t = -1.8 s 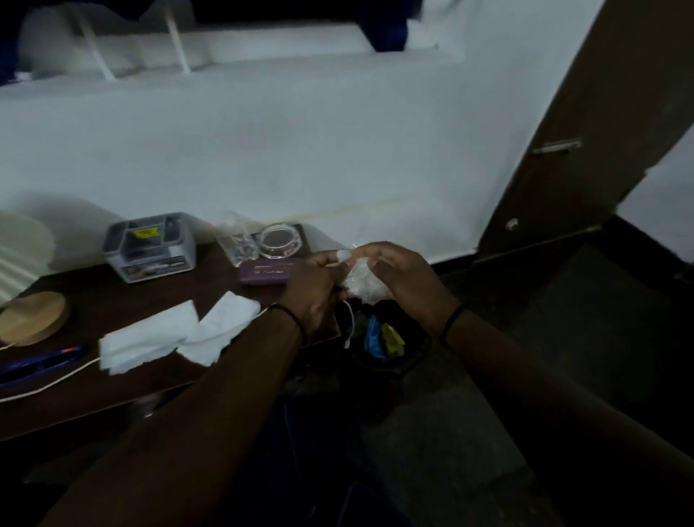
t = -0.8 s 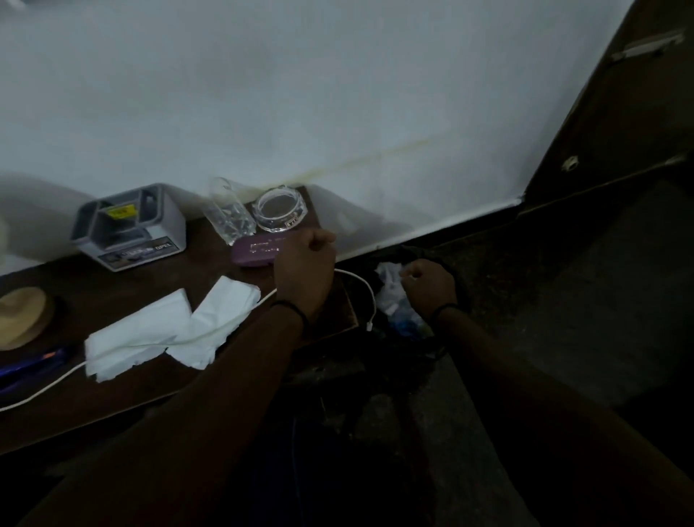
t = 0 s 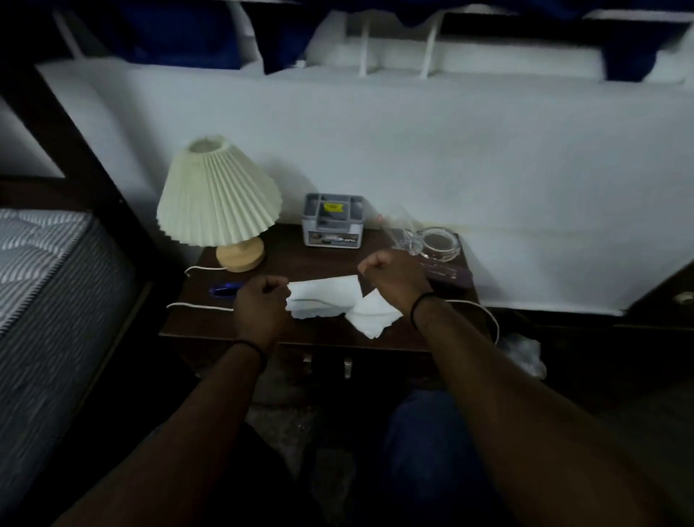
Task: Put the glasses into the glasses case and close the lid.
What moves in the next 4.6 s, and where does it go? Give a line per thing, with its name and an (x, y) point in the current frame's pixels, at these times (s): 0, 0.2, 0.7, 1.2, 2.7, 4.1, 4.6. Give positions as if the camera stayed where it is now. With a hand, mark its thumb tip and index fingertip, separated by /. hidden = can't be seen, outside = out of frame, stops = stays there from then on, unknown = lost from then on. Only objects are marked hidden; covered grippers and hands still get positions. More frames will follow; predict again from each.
white charging cable: (338, 305) (338, 305) (338, 305) (338, 305) (338, 305) (328, 302) (316, 276)
left hand: (285, 290)/(289, 285) (276, 287)/(280, 283) (296, 279)/(300, 275) (292, 274)/(298, 274) (286, 272)/(291, 272) (319, 302)/(312, 290) (300, 281)/(302, 276)
right hand: (367, 269)/(361, 274) (344, 274)/(336, 275) (381, 264)/(375, 261) (361, 255)/(365, 244) (367, 230)/(358, 220) (346, 283)/(354, 283) (341, 275)/(334, 283)

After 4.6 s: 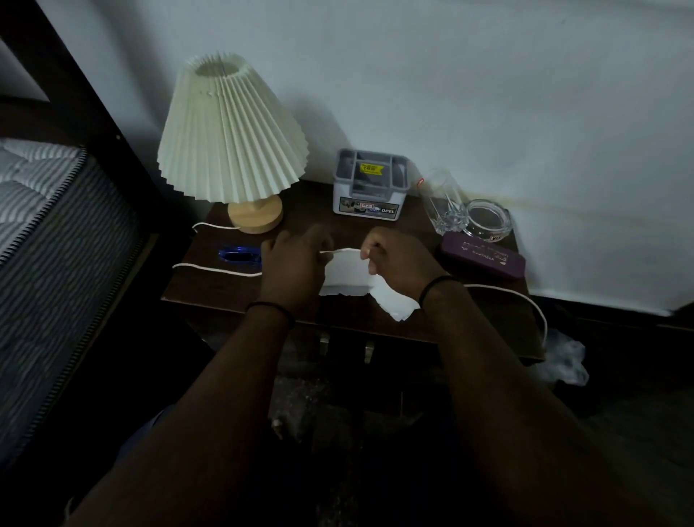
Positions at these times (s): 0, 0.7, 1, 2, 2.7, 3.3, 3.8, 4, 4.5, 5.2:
purple glasses case: (483, 255) (483, 255) (483, 255) (371, 246) (335, 253) (312, 256) (240, 281) (206, 280) (205, 268) (278, 280)
blue-framed glasses: (242, 255) (242, 255) (242, 255) (242, 255) (242, 255) (242, 255) (242, 255) (242, 255) (249, 254) (330, 246)
white charging cable: (346, 250) (366, 261) (359, 265) (447, 368) stops
left hand: (325, 253)/(328, 246) (300, 267)/(294, 268) (311, 283)/(310, 269) (330, 229)/(333, 234) (324, 231)/(331, 237) (302, 241)/(311, 264) (181, 256)/(200, 259) (148, 256)/(172, 260) (152, 248)/(171, 252) (218, 252)/(247, 256)
right hand: (374, 251)/(366, 260) (398, 256)/(391, 259) (376, 268)/(381, 268) (352, 228)/(368, 229) (334, 253)/(331, 220) (325, 254)/(333, 259) (289, 256)/(292, 273) (278, 254)/(273, 259) (264, 253)/(265, 247) (343, 251)/(350, 263)

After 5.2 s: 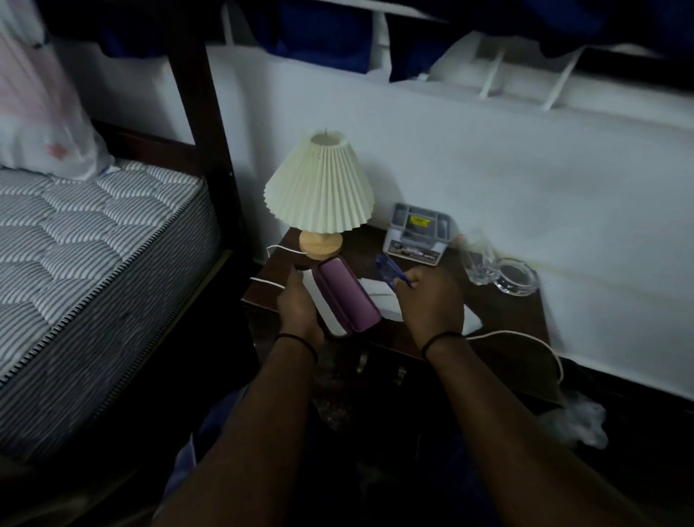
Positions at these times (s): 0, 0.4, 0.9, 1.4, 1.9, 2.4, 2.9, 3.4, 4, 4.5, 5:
purple glasses case: (339, 297) (375, 282) (381, 285) (380, 293) (382, 314) (391, 326) (392, 302) (393, 298) (379, 309) (389, 302) (393, 294)
blue-framed glasses: (394, 272) (376, 291) (383, 287) (384, 290) (398, 290) (412, 321) (404, 301) (404, 283) (400, 262) (409, 295) (398, 287)
left hand: (303, 267)/(319, 274) (344, 282)/(364, 284) (353, 278)/(375, 281) (354, 280)/(376, 284) (362, 297)/(372, 293) (375, 282)/(400, 294) (374, 274)/(397, 279) (376, 273)/(398, 270) (365, 273)/(384, 279) (371, 273)/(382, 266) (372, 271)/(376, 264)
right hand: (399, 279)/(402, 290) (375, 304)/(378, 299) (380, 309)/(381, 300) (385, 308)/(384, 303) (405, 293)/(394, 287) (417, 306)/(397, 292) (394, 300)/(409, 318) (393, 296)/(400, 302) (390, 280)/(389, 269) (381, 303)/(394, 296) (399, 292)/(399, 297)

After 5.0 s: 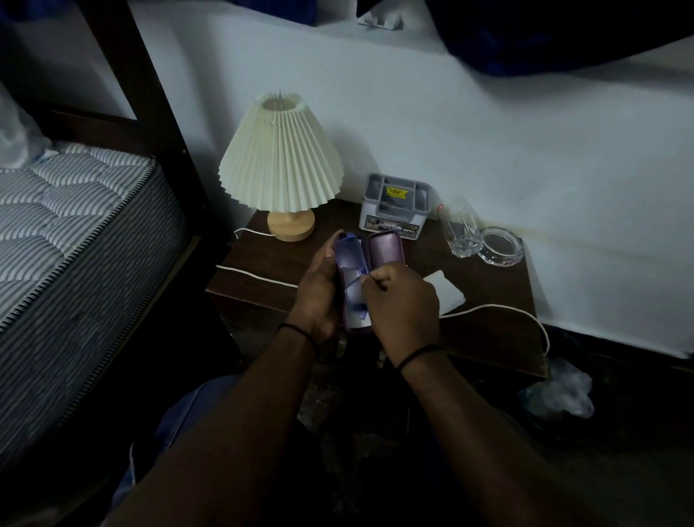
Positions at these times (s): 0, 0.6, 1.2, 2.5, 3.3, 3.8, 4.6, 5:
purple glasses case: (367, 275) (368, 275) (370, 280) (348, 283) (358, 280) (350, 251) (346, 217) (349, 215)
left hand: (341, 251)/(348, 243) (335, 249)/(357, 253) (338, 250)/(353, 249) (351, 254)/(365, 266) (350, 254)/(362, 267) (321, 246)/(333, 262) (301, 251)/(311, 250) (303, 251)/(312, 252)
right hand: (370, 273)/(371, 279) (369, 276)/(376, 289) (391, 261)/(399, 259) (353, 280)/(363, 273) (364, 280)/(374, 280) (332, 269)/(356, 263) (331, 232)/(358, 219) (334, 227)/(362, 215)

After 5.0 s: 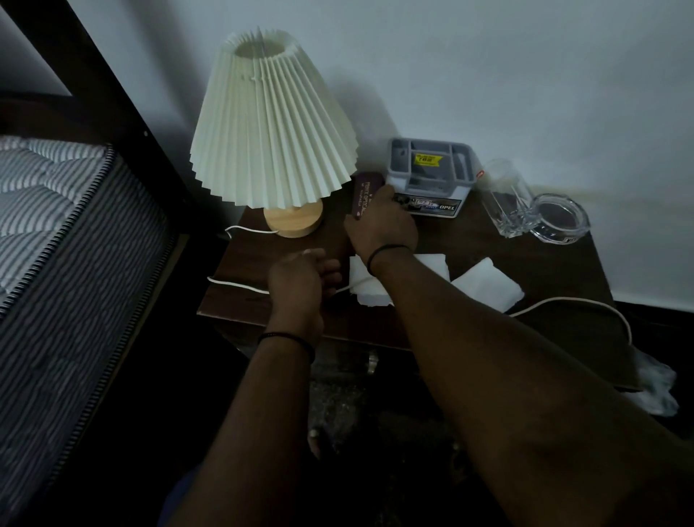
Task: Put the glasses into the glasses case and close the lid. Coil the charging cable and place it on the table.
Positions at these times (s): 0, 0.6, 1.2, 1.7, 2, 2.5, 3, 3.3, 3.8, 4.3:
purple glasses case: (367, 197) (371, 194) (376, 209) stops
white charging cable: (360, 281) (360, 281) (360, 281) (407, 274) (405, 270) (429, 260) (502, 278) (492, 323) (479, 321) (525, 291)
left hand: (315, 254)/(326, 252) (317, 254)/(327, 252) (326, 257)/(331, 256) (327, 293)/(319, 286) (361, 290)/(352, 264) (368, 283)/(360, 303) (398, 314)/(393, 297) (459, 345)/(457, 332) (423, 315)/(433, 308) (479, 370)/(495, 406)
right hand: (349, 214)/(383, 195) (351, 204)/(391, 192) (421, 243)/(434, 242) (432, 285)/(433, 281) (438, 285)/(442, 287) (472, 277)/(468, 275) (575, 319)/(614, 261) (571, 357)/(525, 311) (492, 336)/(481, 306) (597, 304)/(583, 274)

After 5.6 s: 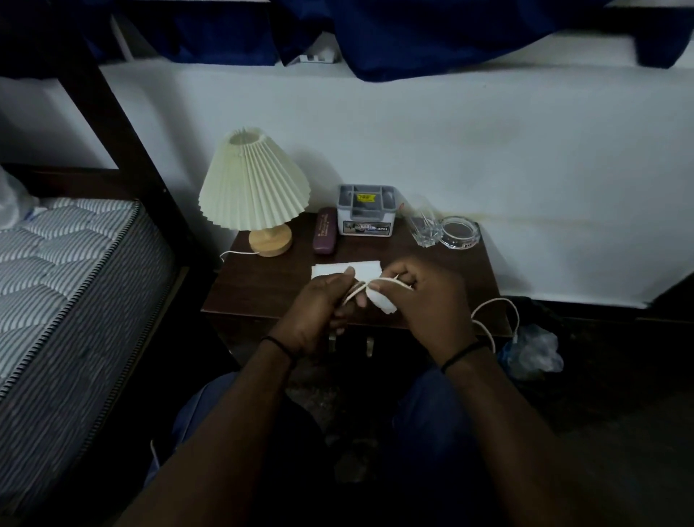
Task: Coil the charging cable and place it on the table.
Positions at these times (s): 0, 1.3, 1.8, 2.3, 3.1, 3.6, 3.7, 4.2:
white charging cable: (371, 283) (351, 301) (306, 259) (336, 268) (302, 244) (349, 300) (348, 301) (357, 305)
left hand: (355, 268)/(365, 302) (351, 296)/(357, 313) (291, 227)/(318, 216) (339, 262)/(355, 273) (286, 214)/(318, 200) (351, 266)/(368, 289) (355, 262)/(370, 309) (362, 292)/(349, 302)
right hand: (373, 281)/(383, 279) (368, 286)/(367, 284) (356, 302)/(340, 298) (352, 290)/(349, 291) (355, 291)/(338, 271) (359, 295)/(364, 298) (366, 282)/(371, 283) (371, 275)/(369, 281)

